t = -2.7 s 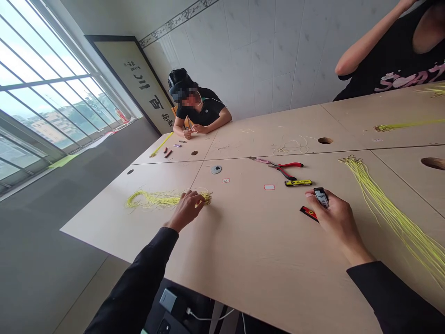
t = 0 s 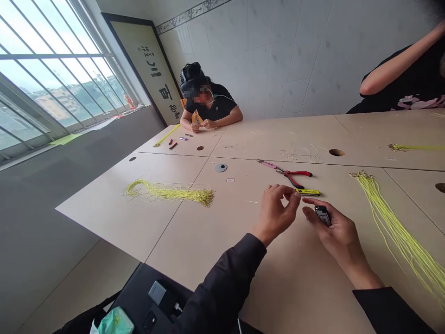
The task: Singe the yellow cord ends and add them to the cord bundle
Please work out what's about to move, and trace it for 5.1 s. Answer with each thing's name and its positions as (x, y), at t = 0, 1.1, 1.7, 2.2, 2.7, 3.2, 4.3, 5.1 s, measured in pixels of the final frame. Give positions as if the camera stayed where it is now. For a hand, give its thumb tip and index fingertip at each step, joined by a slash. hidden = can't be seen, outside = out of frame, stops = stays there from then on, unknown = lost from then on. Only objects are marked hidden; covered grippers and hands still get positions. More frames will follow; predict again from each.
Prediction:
thin yellow cord: (253, 202) (232, 198) stops
left hand: (298, 194)/(298, 200) (300, 204)/(299, 210) (300, 205)/(300, 212) (300, 205)/(299, 212) (299, 208)/(299, 212) (304, 206)/(303, 213) (308, 206)/(302, 218) (302, 202)/(299, 209)
right hand: (304, 208)/(303, 201) (307, 205)/(304, 206) (304, 207)/(303, 208) (304, 207)/(303, 209) (302, 209)/(302, 213) (308, 205)/(305, 207) (310, 206)/(309, 211) (306, 208)/(304, 209)

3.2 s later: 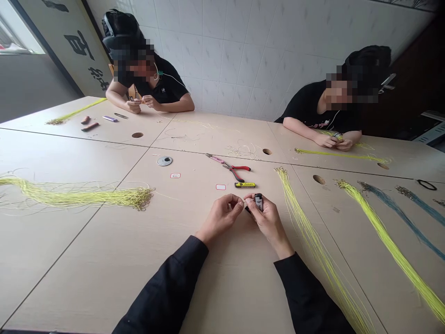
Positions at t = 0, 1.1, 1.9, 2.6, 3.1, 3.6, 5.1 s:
right hand: (247, 200)/(245, 202) (249, 201)/(248, 205) (246, 203)/(244, 203) (246, 204)/(246, 207) (248, 200)/(246, 197) (255, 195)/(249, 205) (251, 199)/(250, 204)

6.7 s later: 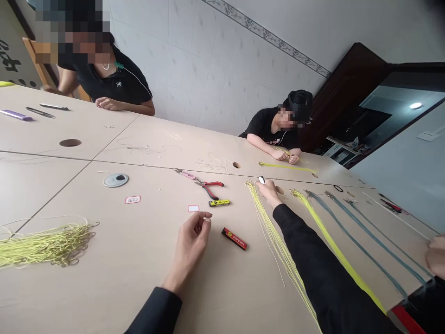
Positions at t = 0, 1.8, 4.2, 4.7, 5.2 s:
black and silver lighter: (262, 180) (250, 218) stops
right hand: (254, 179)/(258, 186) (245, 218)/(242, 217) (246, 218)/(244, 217) (244, 217)/(243, 218) (242, 217)/(240, 215)

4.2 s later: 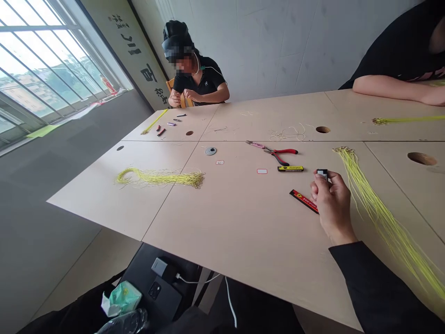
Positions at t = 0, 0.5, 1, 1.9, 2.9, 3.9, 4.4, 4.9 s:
black and silver lighter: (323, 175) (321, 174) (319, 176) hidden (320, 181) (304, 184) (302, 185) (300, 186)
thin yellow cord: hidden hidden hidden hidden (211, 172) (227, 183) stops

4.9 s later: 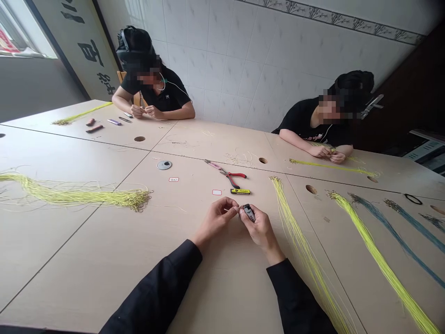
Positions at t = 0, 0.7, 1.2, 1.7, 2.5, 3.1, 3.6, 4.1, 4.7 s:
right hand: (239, 211)/(239, 216) (241, 209)/(242, 216) (239, 213)/(244, 221) (239, 212)/(248, 222) (239, 210)/(239, 216) (240, 209)/(240, 213) (240, 210)/(240, 215) (239, 211)/(245, 219) (240, 213)/(246, 220)

